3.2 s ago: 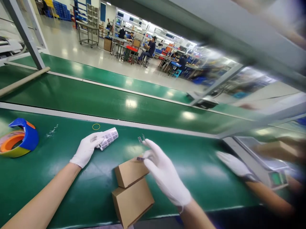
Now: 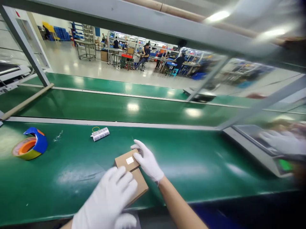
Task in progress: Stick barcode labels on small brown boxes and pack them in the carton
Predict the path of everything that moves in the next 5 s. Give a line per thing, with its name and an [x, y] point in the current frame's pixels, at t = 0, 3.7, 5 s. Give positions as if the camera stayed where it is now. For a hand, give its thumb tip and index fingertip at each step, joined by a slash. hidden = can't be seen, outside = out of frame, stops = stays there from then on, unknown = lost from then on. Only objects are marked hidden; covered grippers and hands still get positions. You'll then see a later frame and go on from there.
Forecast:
barcode label sheet: [100, 134] hidden [105, 140]
small brown box: hidden [152, 174] [119, 182]
right hand: [135, 154]/[134, 142] [159, 167]/[164, 147] [131, 179]/[129, 183]

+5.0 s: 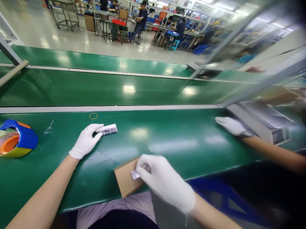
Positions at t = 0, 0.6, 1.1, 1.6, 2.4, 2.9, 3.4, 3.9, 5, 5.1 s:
barcode label sheet: [107, 130] [107, 131] [107, 131] [113, 140] [115, 143] [116, 144] [114, 138] [116, 141] [115, 148] [118, 143]
small brown box: [129, 177] [129, 177] [129, 140] [138, 117] stops
left hand: [102, 133]/[103, 126] [101, 133]/[104, 126] [101, 134]/[106, 127] [107, 137]/[110, 134] [114, 140]/[115, 139] [115, 139]/[114, 138] [111, 134]/[112, 134] [115, 135]/[115, 135] [120, 142]/[122, 140] [117, 139]/[120, 135]
right hand: [141, 169]/[141, 175] [147, 164]/[151, 159] [136, 134]/[133, 128] [119, 140]/[116, 129] [121, 139]/[119, 139] [121, 138]/[123, 140] [128, 130]/[124, 129] [126, 132]/[120, 124] [124, 138]/[119, 131] [128, 139]/[126, 129]

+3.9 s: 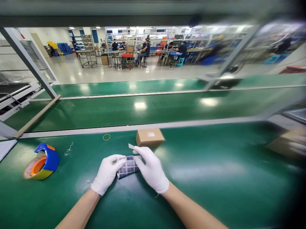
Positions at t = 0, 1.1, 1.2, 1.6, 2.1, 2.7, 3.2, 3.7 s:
barcode label sheet: [128, 167] [128, 175] [130, 169] [121, 157] [121, 158] [119, 156] stops
small brown box: [288, 144] [288, 144] [288, 144] [264, 154] [247, 158] [164, 209] stops
left hand: [126, 159]/[127, 159] [132, 168]/[134, 165] [129, 164]/[132, 159] [115, 154]/[117, 151] [116, 154]/[117, 151] [117, 154]/[115, 149] stops
right hand: [139, 156]/[131, 147] [136, 164]/[130, 156] [141, 164]/[137, 154] [264, 126]/[265, 109] [260, 143]/[285, 126] [194, 204]/[191, 167] [182, 201]/[167, 166] [180, 200]/[165, 167]

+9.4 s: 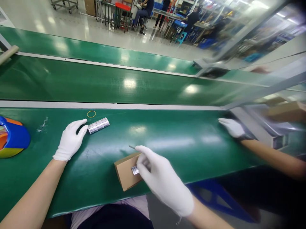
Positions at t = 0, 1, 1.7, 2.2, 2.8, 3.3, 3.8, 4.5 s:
barcode label sheet: [99, 125] [104, 130] [118, 137] [121, 139] [122, 142] [121, 143] [107, 125] [102, 123]
small brown box: hidden hidden hidden hidden hidden hidden [250, 131] [178, 139]
left hand: [87, 126]/[87, 121] [101, 132]/[102, 125] [116, 134]/[118, 127] [118, 138]/[119, 129] [120, 138]/[122, 137] [117, 137]/[119, 138] [107, 128]/[99, 117] [97, 123]/[92, 116]
right hand: [143, 163]/[133, 150] [138, 130]/[139, 122] [126, 135]/[125, 120] [126, 137]/[124, 124] [126, 137]/[124, 125] [126, 134]/[126, 123] [136, 123]/[135, 116] [189, 131]/[188, 120]

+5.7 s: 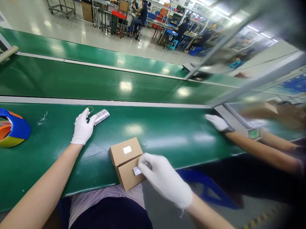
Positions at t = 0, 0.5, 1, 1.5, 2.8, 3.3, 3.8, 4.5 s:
barcode label sheet: [100, 117] [100, 117] [100, 117] [100, 117] [100, 117] [100, 117] [100, 117] [108, 121]
small brown box: [126, 151] [126, 151] [126, 151] [130, 147] outside outside hidden hidden
small brown box: [131, 174] [131, 174] [131, 174] [134, 170] outside hidden hidden hidden
left hand: [95, 116]/[90, 110] [95, 116]/[90, 109] [91, 114]/[82, 106] [124, 173]/[132, 167] unknown
right hand: [141, 165]/[143, 173] [142, 166]/[142, 174] [155, 152]/[156, 149] [132, 142]/[126, 135] unknown

